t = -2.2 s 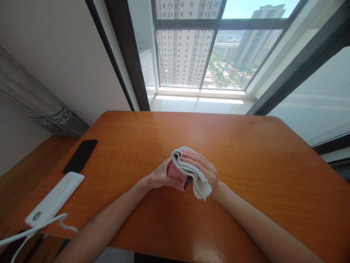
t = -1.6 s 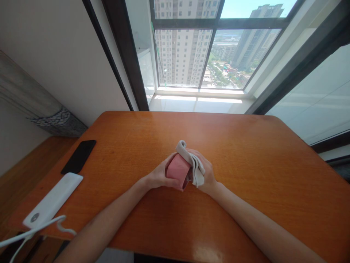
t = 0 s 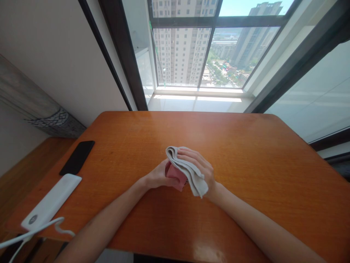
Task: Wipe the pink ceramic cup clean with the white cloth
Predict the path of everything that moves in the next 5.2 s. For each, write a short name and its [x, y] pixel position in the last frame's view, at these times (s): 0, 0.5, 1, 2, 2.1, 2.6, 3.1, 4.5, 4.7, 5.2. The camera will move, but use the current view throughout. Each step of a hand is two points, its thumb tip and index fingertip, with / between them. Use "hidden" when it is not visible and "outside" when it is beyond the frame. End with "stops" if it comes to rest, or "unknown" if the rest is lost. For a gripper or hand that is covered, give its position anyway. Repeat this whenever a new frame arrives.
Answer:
pink faceted cup: [177, 176] [181, 171] [179, 168] [170, 178] hidden hidden hidden [175, 169] [175, 168] [174, 166]
white folded cloth: [188, 169] [195, 154] [197, 154] [181, 176] [180, 181] [180, 177] [180, 173] [188, 160] [189, 159] [188, 157]
left hand: [180, 185]/[186, 161] [180, 185]/[184, 156] [174, 176]/[182, 155] [178, 175]/[183, 165] unknown
right hand: [185, 177]/[177, 158] [194, 156]/[193, 160] [200, 155]/[198, 163] [180, 186]/[171, 161] [177, 193]/[162, 173] [177, 185]/[163, 169] [178, 176]/[171, 158] [188, 165]/[181, 150] [188, 163]/[180, 149] [188, 161]/[180, 147]

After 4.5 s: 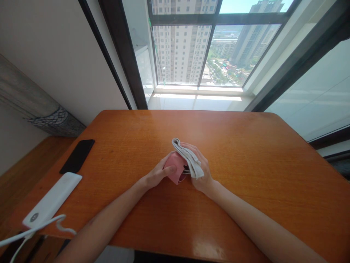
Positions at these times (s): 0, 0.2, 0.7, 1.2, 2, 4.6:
pink faceted cup: [176, 167] [175, 166] [174, 164] [173, 162] [170, 161] hidden
white folded cloth: [189, 159] [189, 157] [188, 155] [187, 155] [187, 155] [178, 169]
left hand: [177, 167]/[183, 155] [175, 165]/[182, 156] [172, 162]/[178, 151] [169, 159]/[175, 150] [165, 158]/[173, 147] [178, 176]/[172, 152]
right hand: [189, 163]/[181, 149] [188, 162]/[180, 147] [188, 159]/[180, 145] [188, 158]/[181, 145] [187, 158]/[180, 145] [174, 177]/[169, 150]

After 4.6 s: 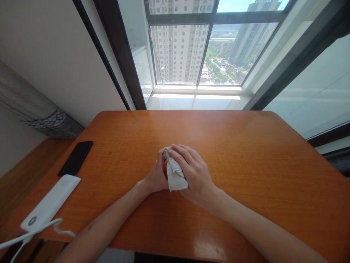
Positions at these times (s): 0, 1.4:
left hand: [177, 177]/[170, 152] [178, 165]/[176, 148]
right hand: [172, 178]/[166, 151] [172, 189]/[155, 162]

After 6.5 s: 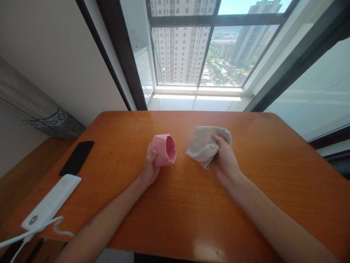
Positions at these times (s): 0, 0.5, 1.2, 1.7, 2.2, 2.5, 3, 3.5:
pink faceted cup: [164, 150] [165, 154] [168, 162] [170, 172] [169, 176] [171, 171] [170, 161] [174, 163]
white folded cloth: [208, 145] [179, 169] [185, 159] [180, 164] [178, 168] [182, 164] [186, 157] [190, 157]
left hand: [155, 148]/[159, 144] [167, 156]/[176, 154] [161, 155]/[172, 154] [167, 161]/[180, 154] [172, 162]/[181, 162] [171, 160]/[181, 156] [163, 154]/[173, 153] [167, 158]/[174, 153]
right hand: [212, 134]/[207, 134] [174, 181]/[162, 154] [183, 163]/[178, 144] [182, 164]/[175, 149] [177, 170]/[174, 152] [179, 166]/[178, 149] [182, 158]/[177, 146] [189, 158]/[179, 143]

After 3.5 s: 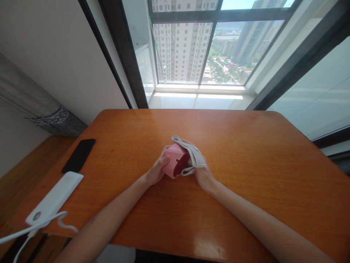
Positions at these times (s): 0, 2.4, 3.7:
pink faceted cup: [176, 161] [176, 161] [173, 170]
white folded cloth: [192, 154] [192, 154] [183, 163]
left hand: [169, 155]/[176, 150] [171, 160]/[175, 148] [181, 162]/[181, 147]
right hand: [191, 156]/[181, 141] [193, 151]/[180, 144] [177, 172]/[173, 148]

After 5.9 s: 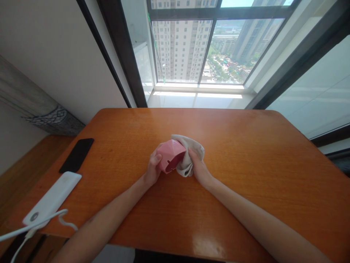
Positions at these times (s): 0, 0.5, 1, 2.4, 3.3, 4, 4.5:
pink faceted cup: [171, 156] [175, 169] [188, 191] [157, 158] [157, 160] [180, 154] hidden
white folded cloth: hidden [186, 155] hidden hidden [178, 174] [198, 148] [181, 169]
left hand: [160, 153]/[169, 146] [176, 189]/[181, 157] [193, 221]/[206, 206] [146, 159]/[152, 143] [148, 163]/[153, 144] [171, 160]/[178, 152] unknown

